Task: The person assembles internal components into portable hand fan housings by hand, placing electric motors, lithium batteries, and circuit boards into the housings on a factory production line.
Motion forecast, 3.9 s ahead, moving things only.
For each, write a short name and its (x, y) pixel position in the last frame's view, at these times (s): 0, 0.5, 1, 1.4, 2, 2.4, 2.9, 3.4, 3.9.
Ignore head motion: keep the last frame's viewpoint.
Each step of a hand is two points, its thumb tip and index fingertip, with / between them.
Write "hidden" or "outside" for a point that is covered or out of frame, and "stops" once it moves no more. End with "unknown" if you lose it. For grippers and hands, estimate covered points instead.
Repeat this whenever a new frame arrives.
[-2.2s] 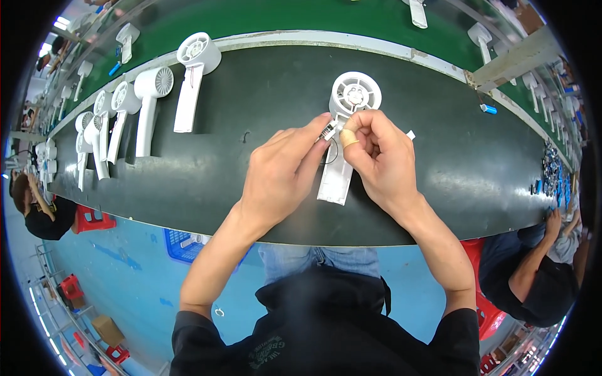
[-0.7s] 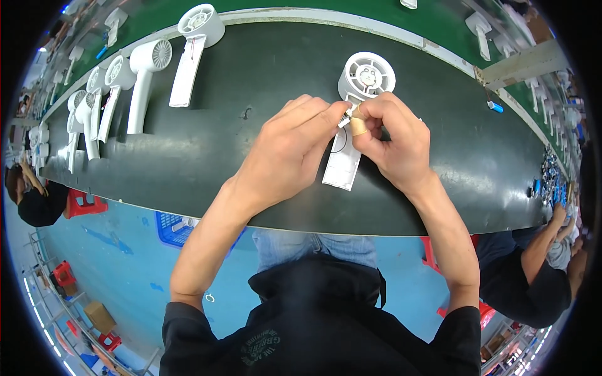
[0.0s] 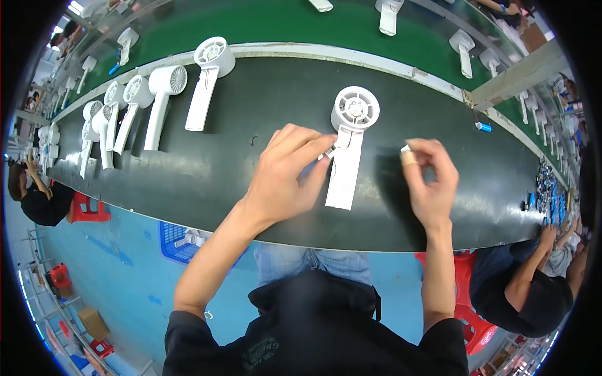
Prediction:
white fan housing: (350, 141) (244, 18) (186, 15) (169, 19) stops
white fan housing: (321, 5) (321, 5) (321, 5) outside (349, 136) stops
blue battery with wired circuit board: (322, 158) (180, 18) (163, 46) (119, 65) stops
blue battery with wired circuit board: hidden hidden (495, 160) (428, 135) (436, 148) (465, 167) (299, 140) (315, 141) (328, 135)
left hand: (324, 159)/(333, 137) (242, 30)/(242, 8) (180, 24)/(173, 14) outside (351, 130)/(347, 84) (413, 176)/(435, 145) (322, 138)/(331, 133) (334, 147)/(330, 142) (325, 147)/(330, 120)
right hand: (407, 156)/(409, 146) (542, 205)/(545, 192) (481, 177)/(486, 173) (416, 174)/(420, 156) (425, 174)/(430, 157) (455, 164)/(458, 146) (393, 144)/(385, 139) (352, 148)/(348, 135) (348, 145)/(348, 140)

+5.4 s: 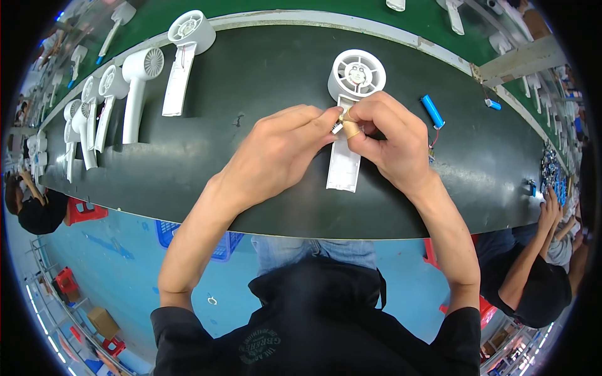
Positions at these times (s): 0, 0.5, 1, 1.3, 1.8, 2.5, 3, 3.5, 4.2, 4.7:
white fan housing: (351, 113) (350, 112) outside outside outside stops
white fan housing: outside outside outside outside outside (350, 105) stops
blue battery with wired circuit board: (337, 125) (332, 116) outside (150, 28) (132, 14) stops
blue battery with wired circuit board: (435, 126) (435, 126) (435, 126) (433, 123) (440, 120) (389, 175) (356, 136) (331, 112) (332, 109) (336, 112)
left hand: (324, 141)/(339, 112) (342, 137)/(340, 105) outside (169, 7)/outside outside (371, 215)/(389, 172) (337, 131)/(320, 128) (318, 121)/(322, 113) (313, 120)/(329, 90) (326, 128)/(334, 94)
right hand: (349, 124)/(353, 118) (373, 109)/(376, 93) (442, 131)/(442, 130) (422, 145)/(430, 137) (423, 162)/(430, 144) (378, 202)/(377, 183) (373, 112)/(365, 105) (343, 122)/(337, 110) (346, 117)/(347, 115) (346, 113)/(343, 117)

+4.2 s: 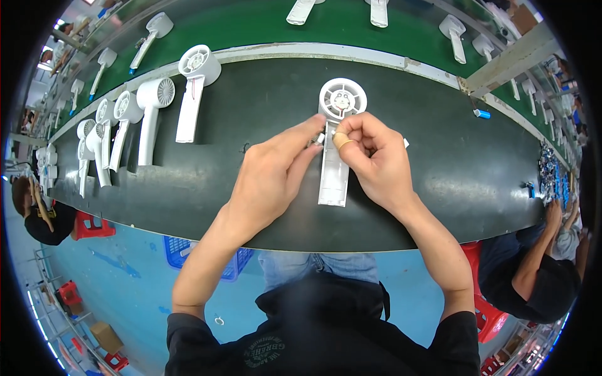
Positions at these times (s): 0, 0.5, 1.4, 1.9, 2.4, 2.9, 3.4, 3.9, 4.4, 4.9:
white fan housing: (338, 134) (338, 134) (338, 134) (338, 134) (338, 134) (184, 15) (216, 3) outside stops
white fan housing: (302, 9) (302, 9) (302, 9) (302, 9) (302, 9) (302, 9) (302, 9) (280, 25) (341, 142) (341, 142)
blue battery with wired circuit board: (319, 138) (323, 140) (316, 156) (318, 158) (313, 156) (130, 8) (126, 61) stops
blue battery with wired circuit board: hidden hidden hidden hidden hidden hidden (475, 150) (415, 156) (411, 208) (312, 168)
left hand: (309, 146)/(322, 119) (321, 152)/(325, 122) (314, 155)/(327, 132) (316, 155)/(327, 131) (333, 164)/(329, 129) (174, 22)/(167, 10) (208, 3)/outside (284, 8)/outside (362, 159)/(381, 113) (303, 183)/(307, 150)
right hand: (339, 141)/(339, 140) (338, 139)/(335, 142) (337, 145)/(342, 140) (338, 145)/(342, 140) (372, 141)/(373, 120) (530, 168)/(535, 169) (457, 161)/(453, 145) (435, 182)/(436, 163) (434, 165)/(419, 158) (385, 140)/(368, 132)

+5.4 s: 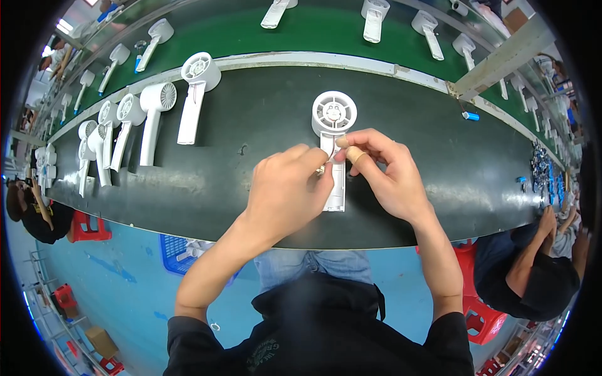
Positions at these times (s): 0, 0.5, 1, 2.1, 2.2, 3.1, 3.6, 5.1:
white fan housing: (334, 144) (334, 144) (334, 144) (334, 144) (334, 144) (179, 36) hidden hidden
white fan housing: (277, 11) (277, 11) (277, 11) (277, 11) (277, 11) (277, 11) outside (329, 135)
blue battery with wired circuit board: (322, 169) (312, 153) (318, 152) (323, 156) (309, 164) hidden hidden hidden
blue battery with wired circuit board: hidden hidden hidden hidden hidden (505, 175) (405, 173) (281, 153)
left hand: (327, 169)/(323, 166) (310, 165)/(318, 144) (314, 165)/(318, 137) (317, 169)/(324, 147) (324, 168)/(319, 143) (172, 28)/(161, 18) (238, 5)/outside (289, 142)/(305, 131)
right hand: (350, 152)/(340, 146) (328, 160)/(330, 154) (331, 152)/(332, 151) (333, 155)/(337, 150) (336, 153)/(339, 144) (503, 166)/(505, 163) (424, 169)/(422, 153) (342, 152)/(333, 138)

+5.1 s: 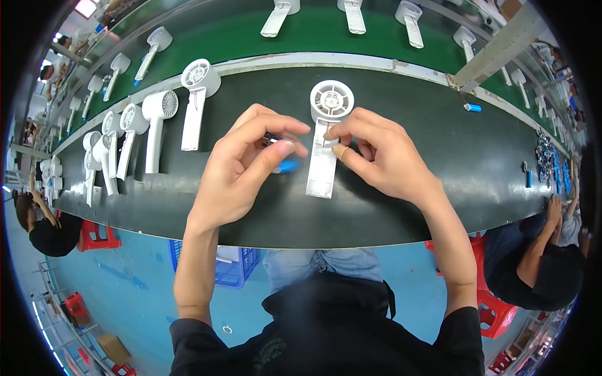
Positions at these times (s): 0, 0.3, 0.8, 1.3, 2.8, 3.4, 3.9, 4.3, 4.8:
blue battery with wired circuit board: (280, 154) (287, 146) (297, 135) (314, 136) (308, 142) (308, 139) (309, 140) (308, 141) (320, 152)
left hand: (287, 143)/(303, 132) (314, 157)/(309, 150) (302, 143)/(312, 120) (309, 148)/(304, 142) (312, 157)/(312, 140) (305, 154)/(310, 132) (306, 152)/(313, 133) (302, 154)/(312, 134) (323, 165)/(314, 130)
right hand: (342, 150)/(332, 137) (337, 145)/(331, 132) (328, 144)/(327, 139) (329, 139)/(326, 139) (327, 139)/(324, 144) (331, 146)/(332, 137) (330, 143)/(331, 137) (328, 146)/(330, 138) (349, 132)/(349, 120)

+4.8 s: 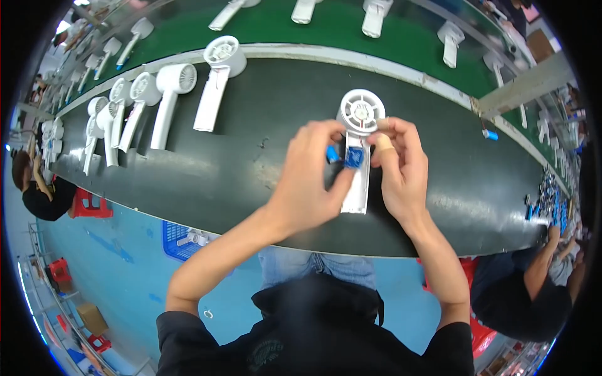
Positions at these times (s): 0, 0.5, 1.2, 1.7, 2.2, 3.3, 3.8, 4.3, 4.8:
white fan housing: (358, 144) (212, 26) (176, 9) hidden hidden hidden hidden hidden hidden
white fan housing: (230, 11) (230, 11) (230, 11) (228, 31) (327, 151) (337, 156) stops
blue battery with wired circuit board: (345, 155) (181, 42) hidden hidden hidden hidden hidden hidden hidden
blue battery with wired circuit board: hidden hidden hidden (529, 210) (452, 186) (253, 172) (299, 157) (322, 157) (324, 154)
blue battery with wired circuit board: hidden hidden hidden (539, 214) (481, 172) (443, 155) stops
left hand: (346, 168)/(344, 131) (199, 35)/(194, 21) outside (252, 2)/outside (354, 138)/(344, 95) (328, 176)/(325, 169) (316, 154)/(318, 161) (318, 167)/(316, 142) (319, 170)/(322, 139)
right hand: (377, 140)/(378, 128) (362, 30)/(365, 32) (457, 122)/(456, 117) (533, 210)/(537, 206) (452, 185)/(457, 178) (350, 164)/(344, 153) (331, 161)/(331, 150) (337, 162)/(337, 155) (342, 159)/(339, 156)

